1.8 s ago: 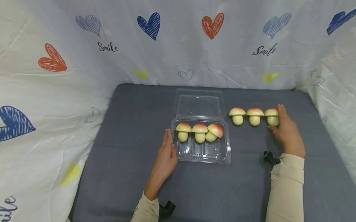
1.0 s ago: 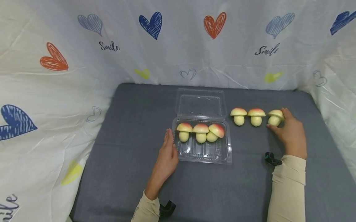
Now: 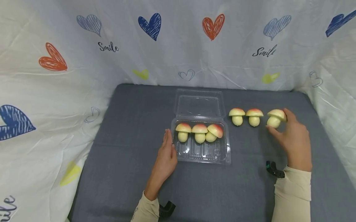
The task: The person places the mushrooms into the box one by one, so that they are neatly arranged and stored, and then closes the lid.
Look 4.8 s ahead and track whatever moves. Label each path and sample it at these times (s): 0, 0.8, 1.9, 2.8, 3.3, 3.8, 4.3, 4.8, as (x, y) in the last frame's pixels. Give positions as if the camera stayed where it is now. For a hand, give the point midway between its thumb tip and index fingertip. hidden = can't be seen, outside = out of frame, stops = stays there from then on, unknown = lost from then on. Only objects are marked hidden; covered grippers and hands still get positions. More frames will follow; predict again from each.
yellow toy mushroom with red cap: (276, 118) (267, 121) (249, 130) (224, 132) (209, 136) (197, 141) (190, 142) (185, 143)
right hand: (276, 118) (268, 123) (249, 132) (224, 135) (208, 140) (197, 145) (191, 145) (185, 146)

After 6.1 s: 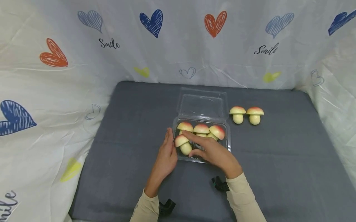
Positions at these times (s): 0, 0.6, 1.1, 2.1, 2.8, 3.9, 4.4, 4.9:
right hand: (185, 146) (183, 148) (183, 147) (215, 127) (255, 108) (253, 113) (253, 114) (254, 111)

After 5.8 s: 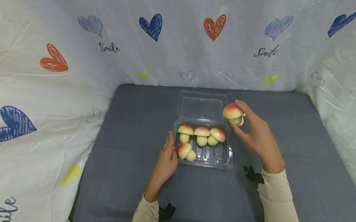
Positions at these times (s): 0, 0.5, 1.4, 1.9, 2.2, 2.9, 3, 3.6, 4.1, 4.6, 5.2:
yellow toy mushroom with red cap: (234, 114) (217, 126) (203, 142) (200, 146) stops
right hand: (234, 116) (218, 128) (203, 145) (200, 149) (199, 150) (200, 150) (201, 150) (202, 151) (214, 142) (232, 126) (244, 113)

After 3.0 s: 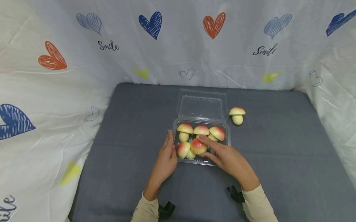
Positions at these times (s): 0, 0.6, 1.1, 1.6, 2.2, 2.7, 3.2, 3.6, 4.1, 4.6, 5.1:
right hand: (200, 149) (201, 150) (214, 140) (231, 125) (243, 111) (239, 113) (236, 115) (237, 113) (235, 112) (237, 113) (237, 116)

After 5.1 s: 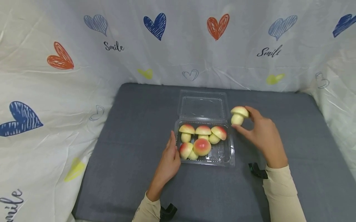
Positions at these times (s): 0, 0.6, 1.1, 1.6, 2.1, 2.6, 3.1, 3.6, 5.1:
yellow toy mushroom with red cap: (239, 115) (238, 121) (232, 132) (226, 142) (224, 146) (220, 148) (218, 147) (219, 148) (219, 151)
right hand: (240, 117) (239, 124) (232, 136) (226, 145) (224, 149) (219, 151) (217, 150) (217, 150) (222, 143)

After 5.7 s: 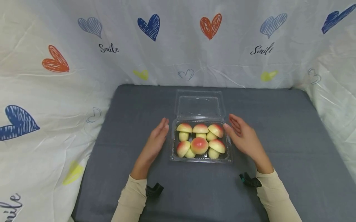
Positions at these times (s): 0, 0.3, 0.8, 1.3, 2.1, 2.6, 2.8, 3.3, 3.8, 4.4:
clear plastic box with hinged lid: (200, 126) (200, 126) (200, 126) (200, 126) (201, 123) (202, 120) (202, 119) (202, 120) (202, 122) (203, 125)
left hand: (165, 122) (163, 113) unknown
right hand: (226, 120) (228, 111) (227, 109) (226, 108) (229, 103) (232, 99) (232, 98) (235, 95) (236, 95) (241, 94)

